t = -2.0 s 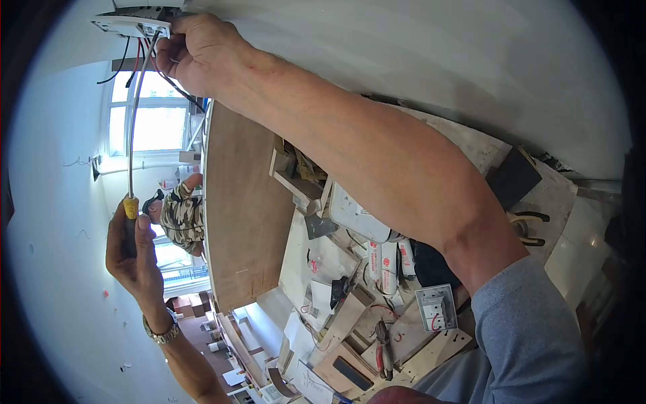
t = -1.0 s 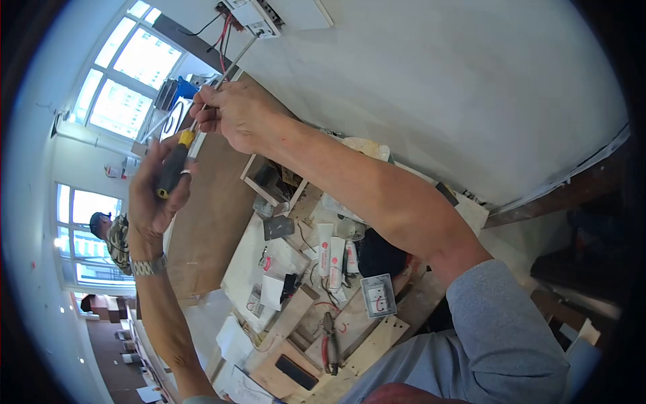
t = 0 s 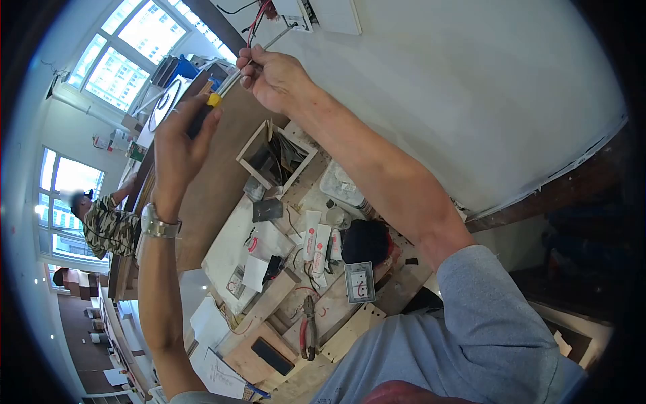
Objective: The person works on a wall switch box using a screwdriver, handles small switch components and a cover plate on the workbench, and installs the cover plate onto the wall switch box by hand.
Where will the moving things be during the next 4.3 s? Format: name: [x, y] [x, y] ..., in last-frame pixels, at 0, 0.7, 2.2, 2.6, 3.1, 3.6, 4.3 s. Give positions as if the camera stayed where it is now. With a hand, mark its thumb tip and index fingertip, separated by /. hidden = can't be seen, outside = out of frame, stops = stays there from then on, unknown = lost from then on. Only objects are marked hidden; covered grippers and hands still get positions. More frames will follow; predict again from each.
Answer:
left hand: [217, 110]/[207, 94] [217, 115]/[205, 96] [227, 116]/[210, 101] [227, 115]/[214, 104] [196, 102]/[188, 88] [206, 112]/[215, 131] [215, 117]/[216, 123]
right hand: [255, 47]/[241, 54] [247, 52]/[233, 62] [246, 78]/[236, 91] [403, 159]/[393, 159] [230, 95]/[222, 111] [213, 99]/[209, 100] [237, 95]/[253, 106]

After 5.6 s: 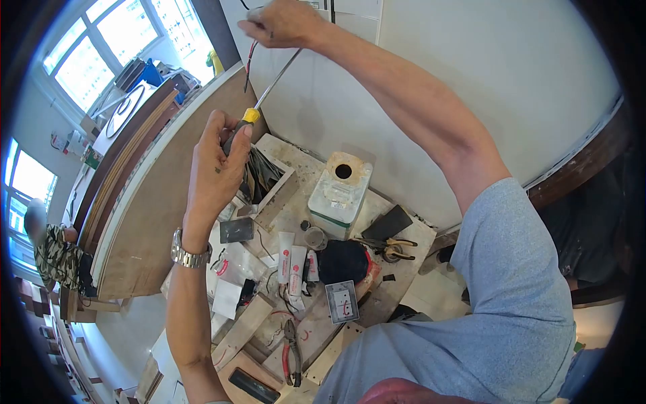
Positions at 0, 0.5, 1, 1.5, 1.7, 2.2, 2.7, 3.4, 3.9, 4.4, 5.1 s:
left hand: [250, 129]/[239, 136] [251, 137]/[242, 131] [249, 130]/[242, 124] [249, 124]/[237, 125] [250, 131]/[238, 120] [261, 130]/[245, 130] [260, 130]/[245, 128] [249, 123]/[236, 112] [244, 123]/[240, 100] [252, 120]/[236, 105] [261, 123]/[256, 117]
right hand: [242, 29]/[255, 30] [270, 8]/[276, 16] [257, 90]/[246, 111] [262, 84]/[247, 103] [261, 79]/[245, 100] [241, 48]/[258, 51] [253, 44]/[264, 41] [441, 158]/[449, 174] [541, 199]/[541, 195] [526, 184]/[526, 179] [480, 190]/[482, 185]

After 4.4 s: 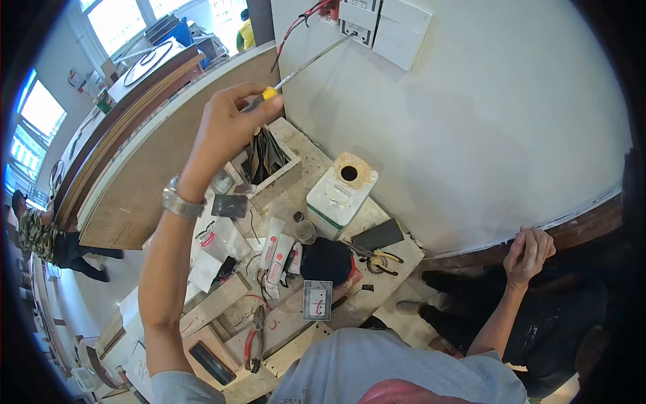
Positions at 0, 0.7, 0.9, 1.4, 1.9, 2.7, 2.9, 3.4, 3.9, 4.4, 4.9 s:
long screwdriver with yellow and black handle: [271, 92] [275, 94] [267, 90] [273, 91] [269, 75] [278, 76] [277, 77] [280, 77] [282, 78] [282, 79] [262, 54]
left hand: [274, 102]/[261, 82] [281, 106]/[277, 100] [265, 99]/[257, 85] [281, 102]/[268, 87] [276, 84]/[272, 90] [283, 83]/[283, 84] [283, 83]/[282, 85] [283, 85]/[282, 85] [285, 86]/[284, 85] [285, 85]/[283, 85] [269, 68]/[257, 60]
right hand: [524, 231]/[526, 226] [480, 225]/[483, 221] [478, 226]/[479, 222] [523, 241]/[525, 235] [534, 227]/[538, 218] stops

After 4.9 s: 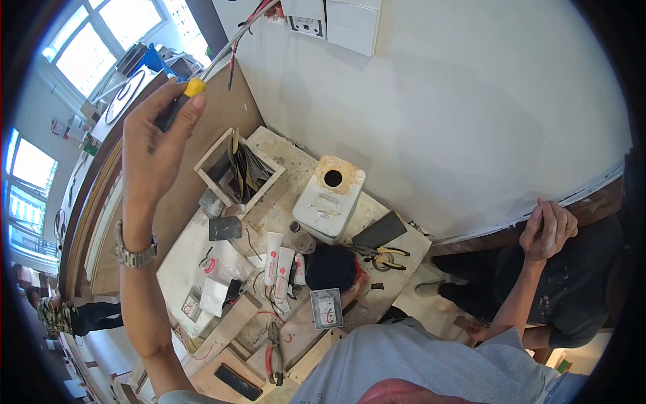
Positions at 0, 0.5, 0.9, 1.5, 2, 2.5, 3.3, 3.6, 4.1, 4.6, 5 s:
long screwdriver with yellow and black handle: [196, 86] [167, 60] [159, 49] [166, 51] [172, 57] [170, 59] [164, 58] [163, 63] [172, 67] [167, 66] [167, 63]
left hand: [204, 100]/[195, 91] [150, 55]/[172, 76] [159, 59]/[161, 59] [176, 67]/[155, 42] [159, 74]/[173, 64] [153, 73]/[150, 24] [150, 64]/[145, 63] [171, 85]/[156, 71] [174, 90]/[163, 62] [163, 80]/[147, 62] [165, 84]/[152, 61]
right hand: [540, 204]/[543, 196] [539, 206]/[542, 199] [537, 208]/[542, 198] [537, 209]/[541, 199] [539, 211]/[542, 201] [202, 48]/[183, 82] [170, 41]/[165, 61] [164, 46]/[159, 65] [159, 48]/[169, 69] [167, 44]/[171, 63] [173, 44]/[174, 58]

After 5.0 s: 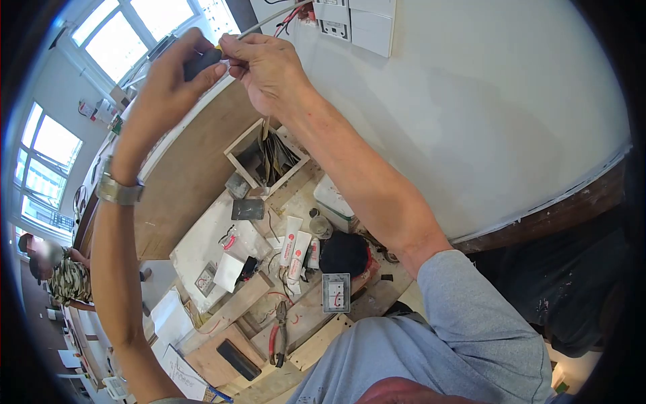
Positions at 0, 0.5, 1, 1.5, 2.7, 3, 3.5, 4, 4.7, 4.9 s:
long screwdriver with yellow and black handle: [221, 48] [222, 45] [228, 45] [174, 208] [227, 344] [225, 333] [243, 339] [249, 328] [250, 311] [251, 308]
left hand: [220, 64]/[208, 45] [211, 53]/[205, 46] [225, 63]/[216, 48] [175, 227]/[170, 219] [230, 353]/[229, 352] [228, 341]/[227, 340] [246, 348]/[245, 346] [251, 336]/[250, 336] [257, 305]/[255, 306] [258, 302]/[255, 303]
right hand: [227, 34]/[227, 45] [231, 34]/[231, 38] [256, 76]/[264, 73] [274, 7]/[291, 9] [274, 21]/[286, 23] [285, 46]/[298, 44] [282, 61]/[296, 56] outside outside outside

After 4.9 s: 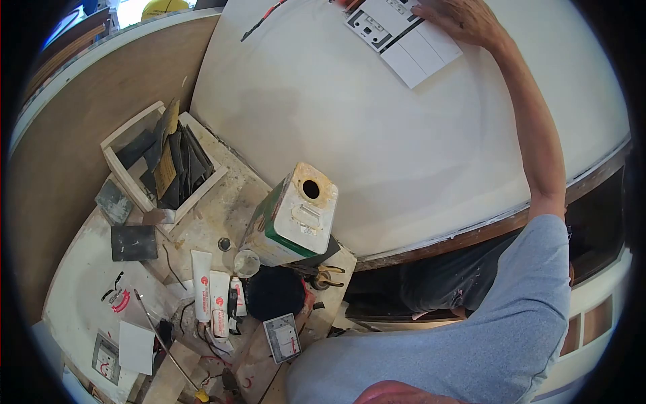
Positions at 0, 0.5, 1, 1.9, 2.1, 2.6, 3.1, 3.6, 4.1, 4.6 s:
long screwdriver with yellow and black handle: [201, 394] [200, 389] [202, 384] [202, 385] [206, 387] [207, 395] [214, 400] [228, 370] [289, 144] [334, 35]
left hand: [207, 384]/[199, 384] [206, 378]/[197, 378] [208, 380]/[199, 379] [209, 384]/[200, 383] [209, 388]/[199, 387] [216, 397]/[205, 395] [227, 403]/[222, 403] [237, 381]/[220, 377] [269, 180]/[251, 160] [366, 52]/[318, 48]
right hand: [417, 5]/outside outside [400, 19]/[400, 11] [378, 52]/[380, 40] [378, 52]/[378, 40] [377, 52]/[379, 39] [373, 46]/[378, 33] [389, 123]/[364, 132] [380, 28]/[355, 24] [400, 3]/outside

